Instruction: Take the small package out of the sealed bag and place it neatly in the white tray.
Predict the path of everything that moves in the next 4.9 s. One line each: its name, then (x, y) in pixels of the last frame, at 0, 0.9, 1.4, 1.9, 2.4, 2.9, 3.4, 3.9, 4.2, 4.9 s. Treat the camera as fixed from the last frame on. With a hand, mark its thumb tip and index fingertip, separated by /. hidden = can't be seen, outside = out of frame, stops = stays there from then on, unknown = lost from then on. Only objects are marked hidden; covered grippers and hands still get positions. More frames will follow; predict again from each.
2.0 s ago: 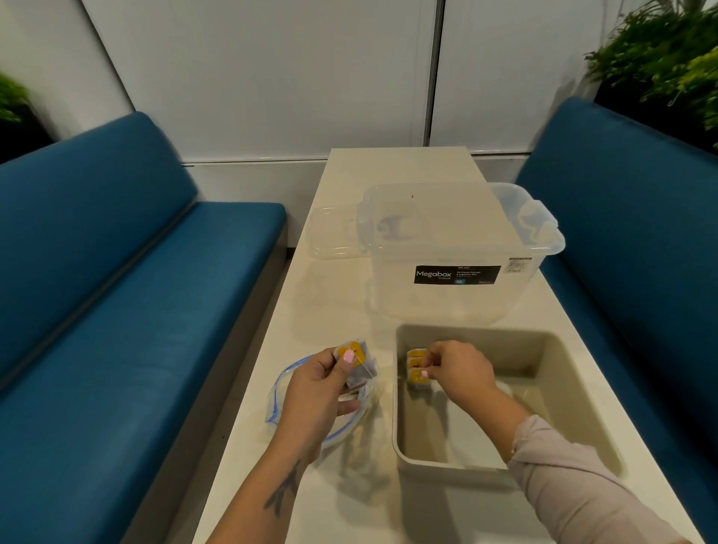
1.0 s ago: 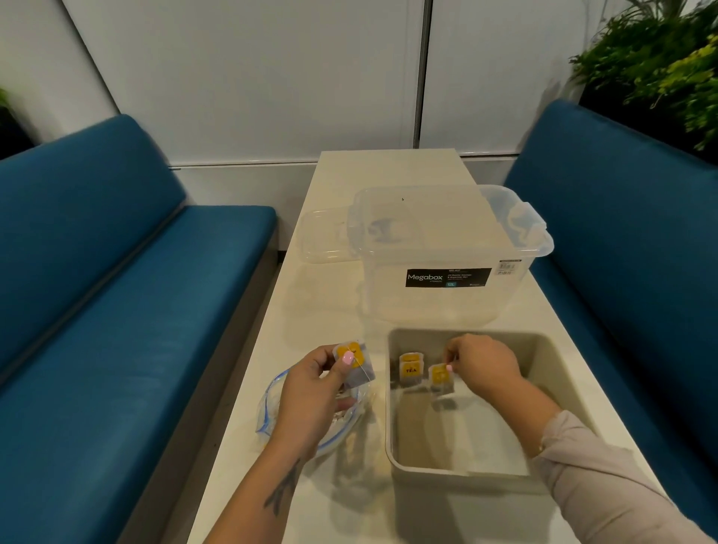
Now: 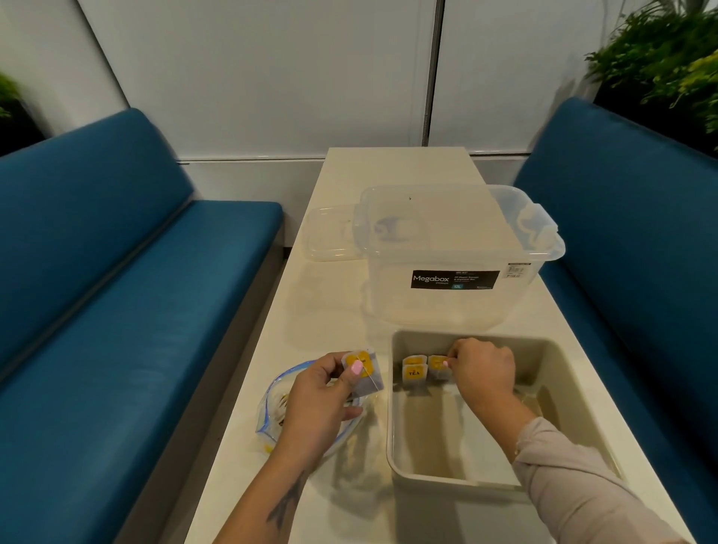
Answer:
clear zip bag with blue seal: (283, 404) (283, 404) (283, 404) (283, 404) (283, 404) (283, 404) (283, 404) (283, 404) (283, 404) (318, 409)
tea bag with yellow tag: (362, 371) (428, 355) (450, 365) (448, 368) (447, 371) (440, 378) stops
left hand: (358, 359)/(365, 356) (425, 346)/(426, 349) (439, 360)/(440, 358) (429, 360)/(430, 356) (427, 363)/(428, 356) (407, 341)/(405, 330) (410, 352)/(416, 343) (407, 357)/(415, 345) (409, 357)/(415, 344) (277, 409)/(290, 386)
right hand: (451, 350)/(454, 355) (453, 354)/(452, 361) (463, 346)/(458, 349) (457, 350)/(446, 350) (457, 357)/(450, 360) (450, 358)/(451, 352) (435, 384)/(458, 381) (441, 384)/(450, 379) (445, 387)/(454, 378) (343, 370)/(341, 366)

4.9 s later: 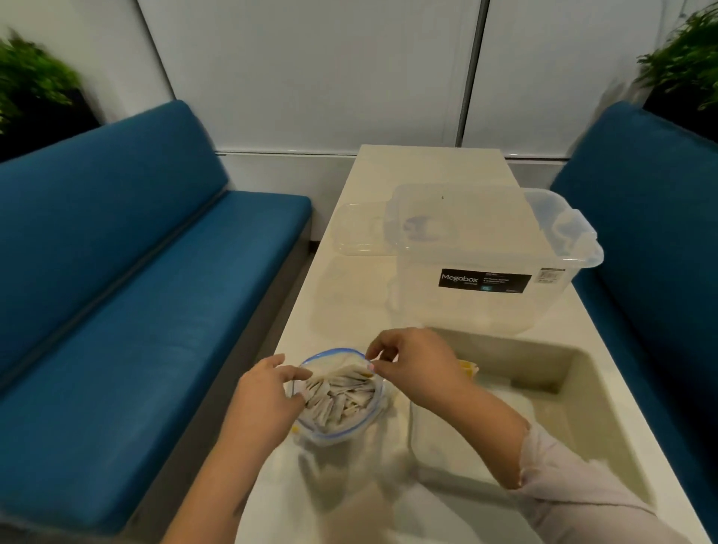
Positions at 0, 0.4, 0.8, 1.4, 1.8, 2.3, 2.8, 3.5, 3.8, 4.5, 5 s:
tea bag with yellow tag: hidden hidden hidden (323, 344) (348, 343) (437, 355) (513, 368) (486, 371) stops
tea bag with yellow tag: hidden hidden hidden hidden (323, 354) (402, 360) (463, 408) (472, 421) (476, 423) (476, 390) (498, 365)
left hand: (303, 390)/(317, 370) (293, 410)/(305, 369) (297, 405)/(303, 359) (295, 342)/(319, 383) (341, 350)/(359, 348) (397, 340)/(416, 342) (467, 396)/(480, 389) (482, 409)/(482, 401) (492, 413)/(482, 406) (468, 369)/(474, 372) (494, 345)/(502, 347)
right hand: (369, 359)/(366, 355) (330, 381)/(315, 373) (319, 389)/(317, 389) (333, 342)/(333, 342) (350, 367)/(356, 350) (440, 342)/(445, 343) (528, 350)/(517, 350) (501, 354)/(492, 354) (504, 356)/(497, 353) (501, 340)/(502, 354) (489, 397)/(490, 372)

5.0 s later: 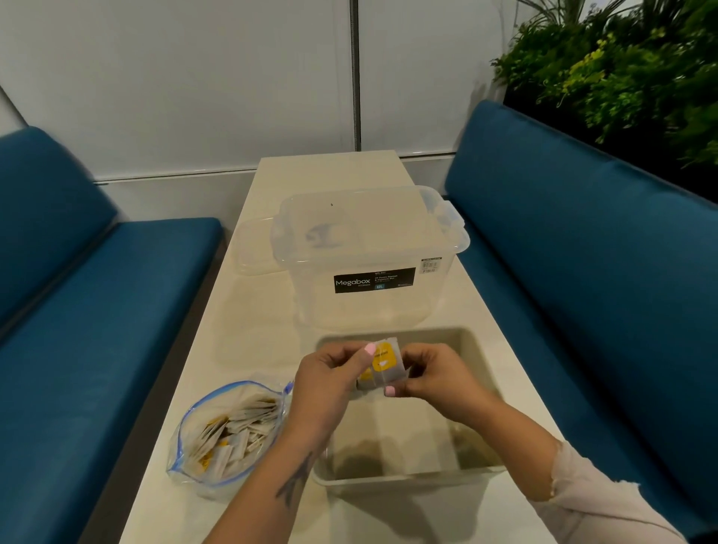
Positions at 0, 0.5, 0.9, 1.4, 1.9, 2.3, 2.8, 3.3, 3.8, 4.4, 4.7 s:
tea bag with yellow tag: (381, 363) (381, 353) (386, 361) (405, 369) (396, 373) stops
tea bag with yellow tag: hidden hidden hidden hidden hidden hidden hidden hidden hidden (208, 401) (197, 422)
left hand: (372, 345)/(380, 346) (374, 340)/(373, 333) (388, 358)/(389, 347) (351, 394)/(358, 378) (347, 419)/(357, 402) (348, 412)/(357, 398) (264, 393)/(279, 384) (198, 457)/(195, 406) (193, 464)/(195, 407) (150, 405)/(162, 414) (175, 402)/(221, 411)
right hand: (381, 396)/(376, 371) (386, 345)/(388, 347) (385, 380)/(389, 373) (407, 386)/(412, 379) (401, 383)/(404, 377) (393, 386)/(404, 377) (397, 383)/(411, 366) (236, 397)/(229, 395) (207, 431)/(210, 428) (224, 389)/(215, 386) (216, 407)/(210, 411)

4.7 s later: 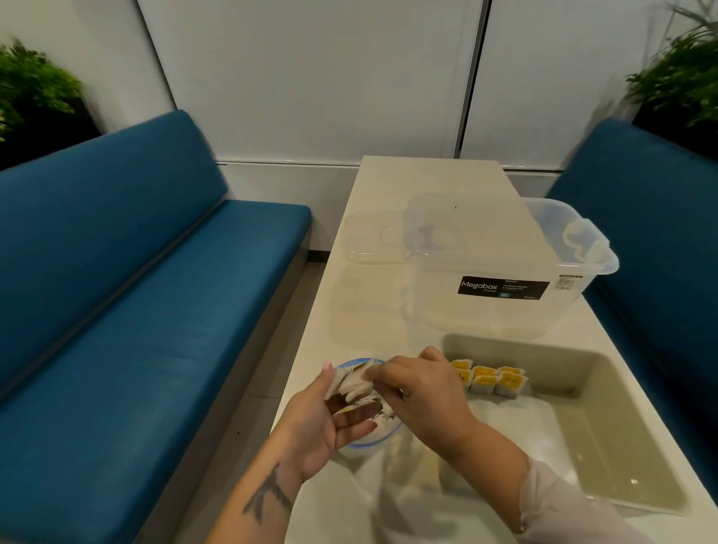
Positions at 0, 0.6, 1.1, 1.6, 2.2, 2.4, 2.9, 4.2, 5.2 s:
tea bag with yellow tag: (352, 384) (352, 368) (396, 373) (476, 361) (574, 375) (562, 378) (553, 382) (551, 410) hidden
tea bag with yellow tag: hidden (376, 382) (421, 405) (457, 409) (487, 388) (491, 391) (497, 393) (498, 389) (504, 388)
left hand: (332, 362)/(366, 380) (364, 378)/(354, 331) (419, 404)/(393, 347) (470, 417)/(459, 368) (492, 396)/(470, 351) (495, 400)/(478, 358) (500, 402)/(484, 359) (498, 401)/(484, 357) (515, 402)/(486, 359)
right hand: (376, 374)/(367, 376) (397, 348)/(396, 346) (393, 359)/(399, 357) (472, 347)/(479, 345) (583, 360)/(574, 361) (574, 365)/(560, 367) (562, 368)/(548, 368) (556, 413)/(544, 407) (547, 421)/(538, 415)

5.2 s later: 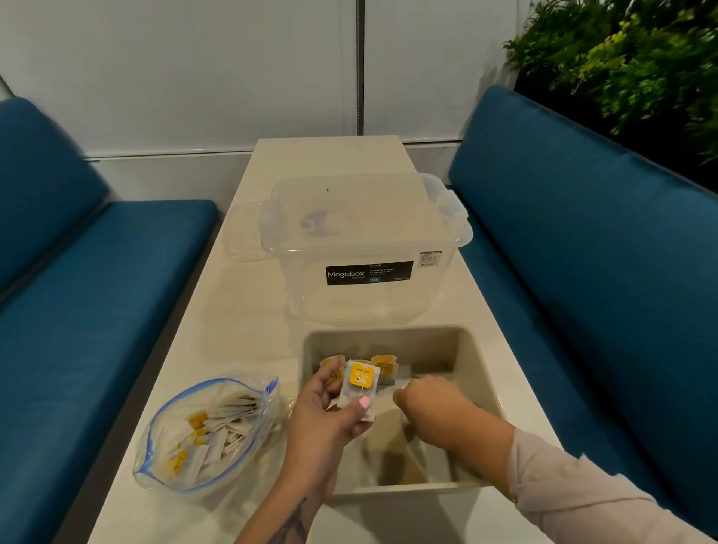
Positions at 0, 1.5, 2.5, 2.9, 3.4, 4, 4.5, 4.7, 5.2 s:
tea bag with yellow tag: hidden (421, 432) (421, 432) (421, 432) (421, 432) (423, 423) (382, 372) (376, 373) (388, 378)
tea bag with yellow tag: (359, 386) (376, 373) (408, 363) stops
tea bag with yellow tag: hidden (371, 403) (352, 393) (354, 393) (355, 390) (357, 401) (379, 412) (373, 412) (362, 398)
left hand: (368, 400)/(344, 357) (356, 364)/(375, 352) (343, 378)/(341, 352) (346, 377)/(344, 353) (346, 375)/(343, 352) (348, 388)/(347, 359) (367, 392)/(389, 388) (368, 371)/(387, 377) (376, 377)/(393, 372)
right hand: (416, 405)/(410, 399) (382, 356)/(390, 356) (428, 344)/(416, 347) (426, 346)/(415, 345) (423, 348)/(418, 350) (426, 407)/(426, 402) (395, 380)/(391, 373) (392, 384)/(384, 386) (392, 358)/(390, 356)

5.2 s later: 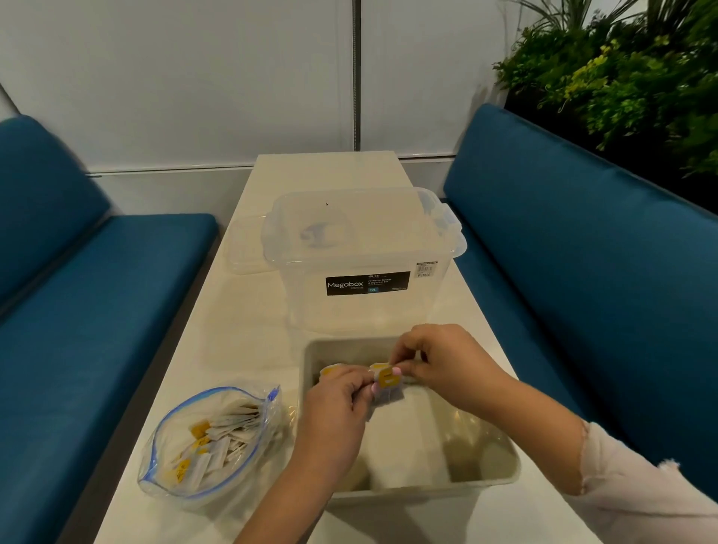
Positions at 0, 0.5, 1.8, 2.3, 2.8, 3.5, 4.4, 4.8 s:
tea bag with yellow tag: (387, 381) (414, 374) (407, 380) stops
tea bag with yellow tag: (362, 403) (352, 391) (344, 387) (333, 386) (370, 372) (435, 365) (431, 369) (427, 367)
left hand: (376, 383)/(392, 378) (341, 391)/(361, 372) (333, 393)/(350, 383) (327, 389)/(340, 381) (367, 381)/(351, 354) (346, 395)/(347, 366) (348, 396)/(348, 363) (314, 405)/(330, 388)
right hand: (391, 364)/(389, 362) (432, 348)/(419, 352) (404, 358)/(406, 353) (382, 358)/(378, 354) (370, 354)/(369, 351) (438, 341)/(435, 347) (435, 350)/(434, 354) (412, 340)/(412, 338)

